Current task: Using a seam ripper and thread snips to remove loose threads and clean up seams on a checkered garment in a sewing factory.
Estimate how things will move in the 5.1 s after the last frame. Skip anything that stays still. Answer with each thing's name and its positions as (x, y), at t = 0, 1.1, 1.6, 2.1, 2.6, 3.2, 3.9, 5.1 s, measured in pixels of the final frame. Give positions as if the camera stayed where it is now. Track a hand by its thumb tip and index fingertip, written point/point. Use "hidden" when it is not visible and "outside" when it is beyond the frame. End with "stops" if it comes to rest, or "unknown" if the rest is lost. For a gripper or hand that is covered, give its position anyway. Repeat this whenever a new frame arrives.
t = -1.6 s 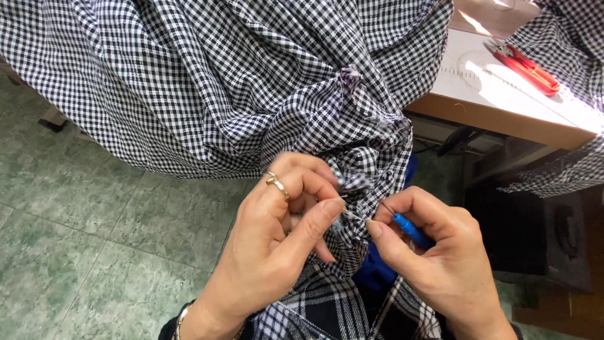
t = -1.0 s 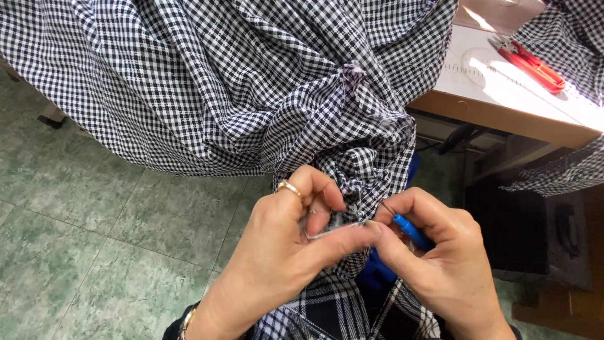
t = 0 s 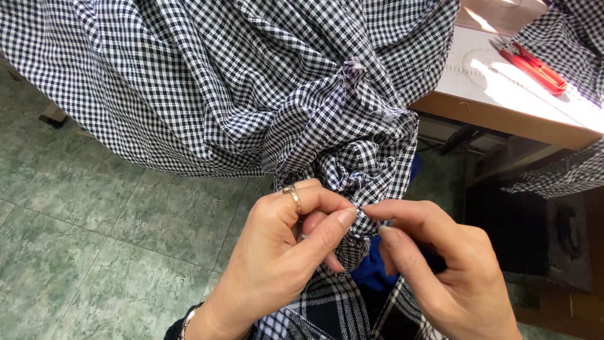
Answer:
right hand: (387, 235)/(368, 211) (383, 234)/(368, 217) (382, 236)/(366, 213) (383, 236)/(367, 213) (381, 234)/(370, 213) (381, 235)/(370, 214) (380, 231)/(373, 214) (373, 228)/(372, 213)

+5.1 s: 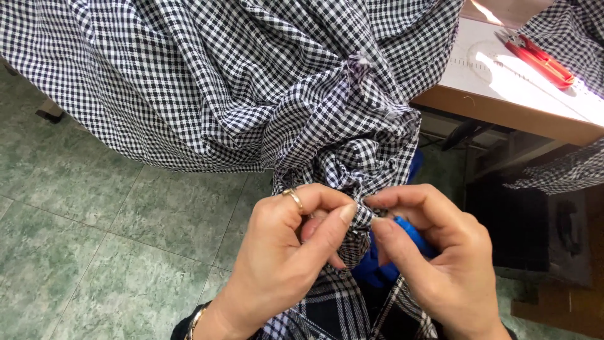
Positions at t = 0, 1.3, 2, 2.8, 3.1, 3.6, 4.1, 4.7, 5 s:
blue seam ripper: (412, 233) hidden hidden hidden (414, 244) (417, 245) (413, 248) hidden hidden
left hand: (353, 212)/(358, 221) (360, 215)/(368, 218) (361, 214)/(367, 219) (369, 223)/(376, 223) (362, 217)/(365, 220) (357, 214)/(356, 221) (352, 209)/(351, 220) (360, 217)/(357, 222) (361, 218)/(362, 222)
right hand: (374, 222)/(373, 207) (386, 235)/(373, 208) (385, 234)/(376, 207) (383, 232)/(382, 219) (379, 232)/(384, 211) (375, 237)/(388, 217) (377, 237)/(386, 232) (400, 234)/(384, 213) (388, 241)/(376, 213)

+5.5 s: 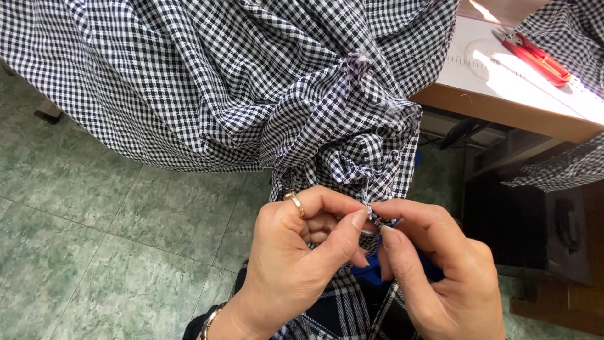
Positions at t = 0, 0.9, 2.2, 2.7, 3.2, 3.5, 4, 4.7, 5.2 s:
black-and-white checkered garment: (275, 100) (275, 101) (275, 101) (275, 103) (275, 105) (277, 106) (276, 105) (265, 50) (257, 59)
blue seam ripper: hidden hidden hidden hidden (432, 246) (425, 245) (439, 239) outside (594, 57)
wad of white loose threads: hidden hidden hidden hidden (369, 236) (352, 230) (351, 234) (344, 229) (346, 230)
left hand: (364, 219)/(365, 221) (366, 225)/(365, 224) (367, 227)/(365, 228) (367, 228)/(371, 232) (351, 223)/(354, 227) (328, 208)/(329, 212) (309, 203)/(311, 217) (344, 201)/(337, 226) (331, 195)/(327, 229)
right hand: (390, 235)/(376, 208) (388, 234)/(376, 213) (386, 236)/(376, 217) (382, 232)/(379, 225) (386, 239)/(393, 215) (386, 234)/(391, 236) (406, 226)/(407, 231) outside (536, 71)/(532, 45)

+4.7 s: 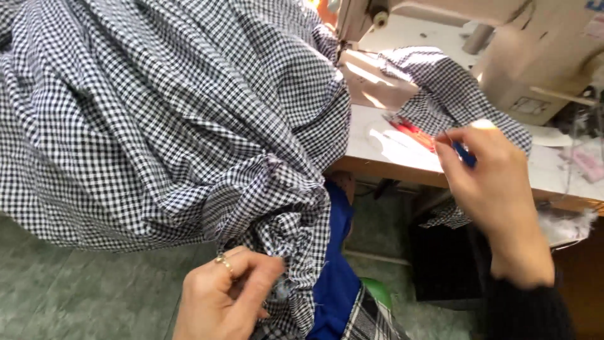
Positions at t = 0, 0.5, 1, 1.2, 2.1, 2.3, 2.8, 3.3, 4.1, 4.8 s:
black-and-white checkered garment: (203, 146) (205, 150) (212, 162) (215, 165) (216, 164) (213, 166) (211, 166) (209, 166) (210, 166) (191, 137)
blue seam ripper: (462, 153) (439, 136) (424, 124) (451, 128) hidden hidden hidden hidden hidden hidden
red thread snips: (415, 133) (404, 129) (411, 122) (426, 111) (367, 248) (369, 245) (356, 247) (310, 257) (379, 159) (409, 117)
wad of white loose threads: (280, 288) (279, 289) (270, 292) (267, 293) (269, 285) (241, 257) (237, 240) (243, 234) (249, 241) (349, 238)
left hand: (278, 263)/(275, 286) (263, 260)/(264, 290) (287, 268)/(281, 285) (275, 262)/(270, 282) (272, 291)/(262, 291) (238, 265)/(234, 269) (228, 238)/(234, 247) (230, 237)/(237, 245) (235, 236)/(243, 248) (330, 230)/(352, 241)
right hand: (439, 147)/(440, 142) (413, 143)/(408, 125) (407, 131)/(421, 121) (424, 120)/(435, 119) (349, 266)/(331, 248) (359, 255)/(338, 237) (335, 250)/(327, 243) (290, 270)/(284, 242) (271, 254)/(279, 245) (392, 123)/(404, 119)

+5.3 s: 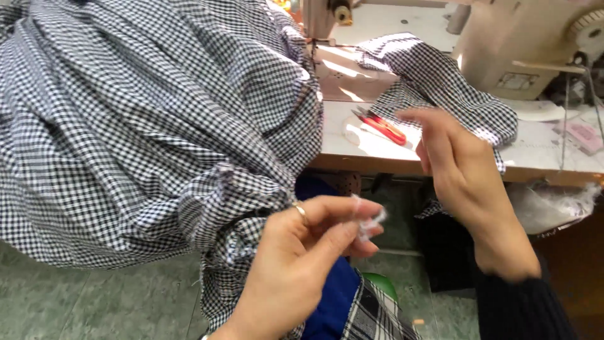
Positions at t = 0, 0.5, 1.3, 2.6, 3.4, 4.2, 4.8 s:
blue seam ripper: hidden (432, 226) (450, 237) (437, 243) (407, 223) (408, 222) (410, 234)
wad of white loose threads: (369, 221) (407, 211) (416, 222) (411, 238) (391, 209) (392, 204) (384, 221)
left hand: (357, 221)/(371, 210) (391, 211)/(414, 200) (413, 231)/(408, 218) (413, 238)/(421, 226) (414, 244)/(417, 240) (418, 244)/(410, 233) (381, 207)/(375, 208)
right hand: (428, 122)/(398, 117) (439, 235)/(418, 223) (453, 244)/(438, 231) (441, 240)/(430, 240) (418, 221)/(419, 227) (420, 218)/(419, 224) (415, 237)/(401, 230)

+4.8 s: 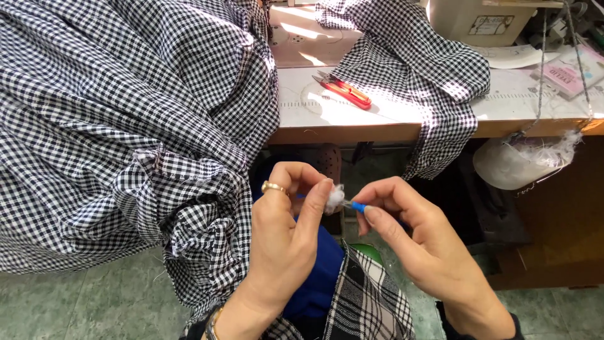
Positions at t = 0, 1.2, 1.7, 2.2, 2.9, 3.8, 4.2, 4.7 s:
black-and-white checkered garment: (130, 138) (130, 138) (130, 138) (130, 138) (130, 138) (130, 138) (130, 138) (27, 158)
blue seam ripper: (364, 209) (367, 210) (396, 206) (475, 189) (603, 144) (517, 190) (340, 226) (295, 233)
wad of white loose threads: (334, 197) (334, 202) (356, 194) (432, 179) (563, 141) hidden hidden hidden
left hand: (326, 184)/(323, 185) (342, 205)/(347, 199) (335, 207)/(332, 167) (355, 228)/(362, 208) (357, 232)/(368, 230) (382, 282)/(382, 281) (167, 265)/(167, 275) (146, 205)/(140, 182)
right hand: (370, 211)/(356, 205) (379, 216)/(358, 208) (395, 211)/(382, 201) (478, 194)/(469, 183) outside/(599, 136) (524, 196)/(526, 189) (310, 223)/(306, 218) (256, 232)/(264, 236)

